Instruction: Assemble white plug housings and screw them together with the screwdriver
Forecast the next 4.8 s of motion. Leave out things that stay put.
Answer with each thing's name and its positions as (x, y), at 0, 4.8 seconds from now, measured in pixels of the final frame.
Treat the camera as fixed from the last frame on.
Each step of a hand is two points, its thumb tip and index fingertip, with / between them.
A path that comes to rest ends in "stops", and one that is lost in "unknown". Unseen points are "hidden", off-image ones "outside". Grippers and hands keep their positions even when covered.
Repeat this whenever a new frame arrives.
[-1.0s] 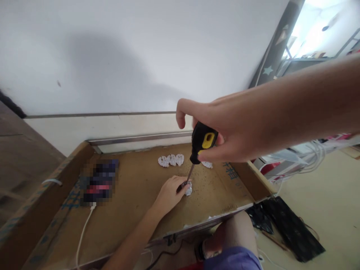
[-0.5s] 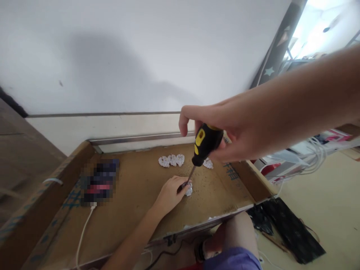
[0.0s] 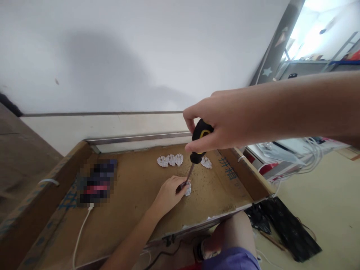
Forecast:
black and yellow screwdriver: (197, 155) (215, 193)
white plug housing: (187, 188) (186, 161)
left hand: (188, 186)/(190, 182) (152, 181)/(150, 170)
right hand: (192, 102)/(207, 113) (211, 165)/(214, 157)

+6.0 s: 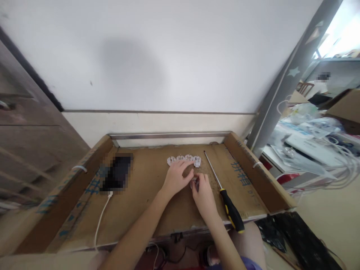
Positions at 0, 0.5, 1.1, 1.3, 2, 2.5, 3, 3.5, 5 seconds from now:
black and yellow screwdriver: (224, 195) (224, 195) (284, 211) (280, 192) (264, 186) (228, 147) (224, 144) (225, 154) (221, 156)
left hand: (191, 170)/(195, 164) (199, 187)/(199, 178) (197, 184)/(198, 179) (201, 192)/(199, 180) (201, 194)/(201, 180) (201, 192)/(200, 180) (200, 189)/(201, 180) stops
right hand: (196, 182)/(193, 178) (212, 196)/(216, 184) (291, 212)/(328, 212) (291, 173)/(291, 185) (280, 158)/(276, 175) (248, 117)/(241, 130) (224, 129)/(219, 113) (225, 149)/(213, 135) (222, 149)/(209, 135)

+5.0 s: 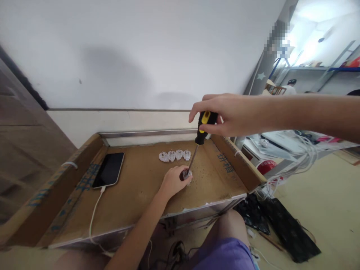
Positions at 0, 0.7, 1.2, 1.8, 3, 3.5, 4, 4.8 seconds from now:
right hand: (201, 132)/(192, 123) (202, 131)/(193, 124) (202, 137)/(195, 131) (206, 131)/(188, 117) (202, 135)/(188, 124) (200, 136)/(191, 127) (211, 124)/(191, 118) (194, 136)/(197, 127)

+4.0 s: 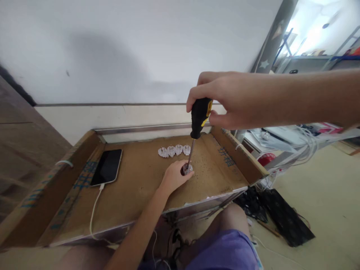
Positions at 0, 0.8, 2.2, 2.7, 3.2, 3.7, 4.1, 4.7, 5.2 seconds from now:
black and yellow screwdriver: (196, 131) (199, 132) (215, 165) stops
clear plastic plug cover: hidden hidden hidden (187, 165) (184, 165) (188, 161) (188, 160) (192, 157) (191, 163)
left hand: (191, 173)/(191, 164) (191, 173)/(190, 164) (177, 166)/(179, 162) (181, 176)/(183, 164) (184, 179)/(184, 163) (183, 170)/(181, 161) (184, 166)/(186, 163) (185, 164)/(188, 162) (182, 160)/(184, 158)
right hand: (211, 117)/(190, 112) (193, 131)/(196, 121) (206, 174)/(205, 166) (182, 166)/(185, 162) (179, 165)/(182, 163) (190, 158)/(191, 154) (192, 158)/(192, 153) (195, 156)/(195, 155) (195, 159)/(196, 156)

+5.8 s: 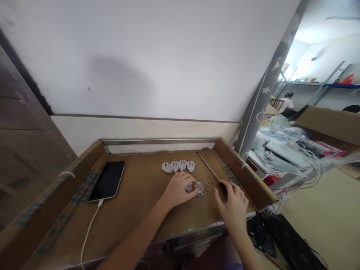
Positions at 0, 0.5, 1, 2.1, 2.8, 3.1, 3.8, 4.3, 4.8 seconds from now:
black and yellow screwdriver: (222, 185) (260, 174) (263, 179) (267, 186) (258, 184) (246, 175) (236, 164) (229, 157) (216, 152)
white plug housing: (190, 187) (196, 193) stops
left hand: (198, 190)/(198, 185) (200, 193)/(201, 194) stops
right hand: (217, 191)/(221, 184) (277, 167)/(283, 155) (293, 160)/(271, 173) (305, 164)/(275, 175) (292, 158)/(268, 172) (270, 147)/(261, 160) (242, 148)/(235, 159) (266, 130)/(234, 143) (249, 119)/(217, 137)

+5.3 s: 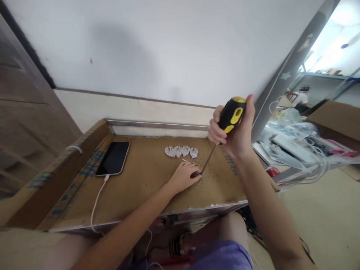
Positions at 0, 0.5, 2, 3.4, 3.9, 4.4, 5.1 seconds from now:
black and yellow screwdriver: (223, 131) (234, 135) (241, 146) (252, 148) (243, 144) (221, 133) (223, 135)
right hand: (258, 90)/(219, 121) (284, 101)/(240, 125) (284, 119)/(249, 132) (338, 135)/(263, 134) (307, 113)/(254, 125) (216, 101)/(227, 115) (214, 120)/(225, 125)

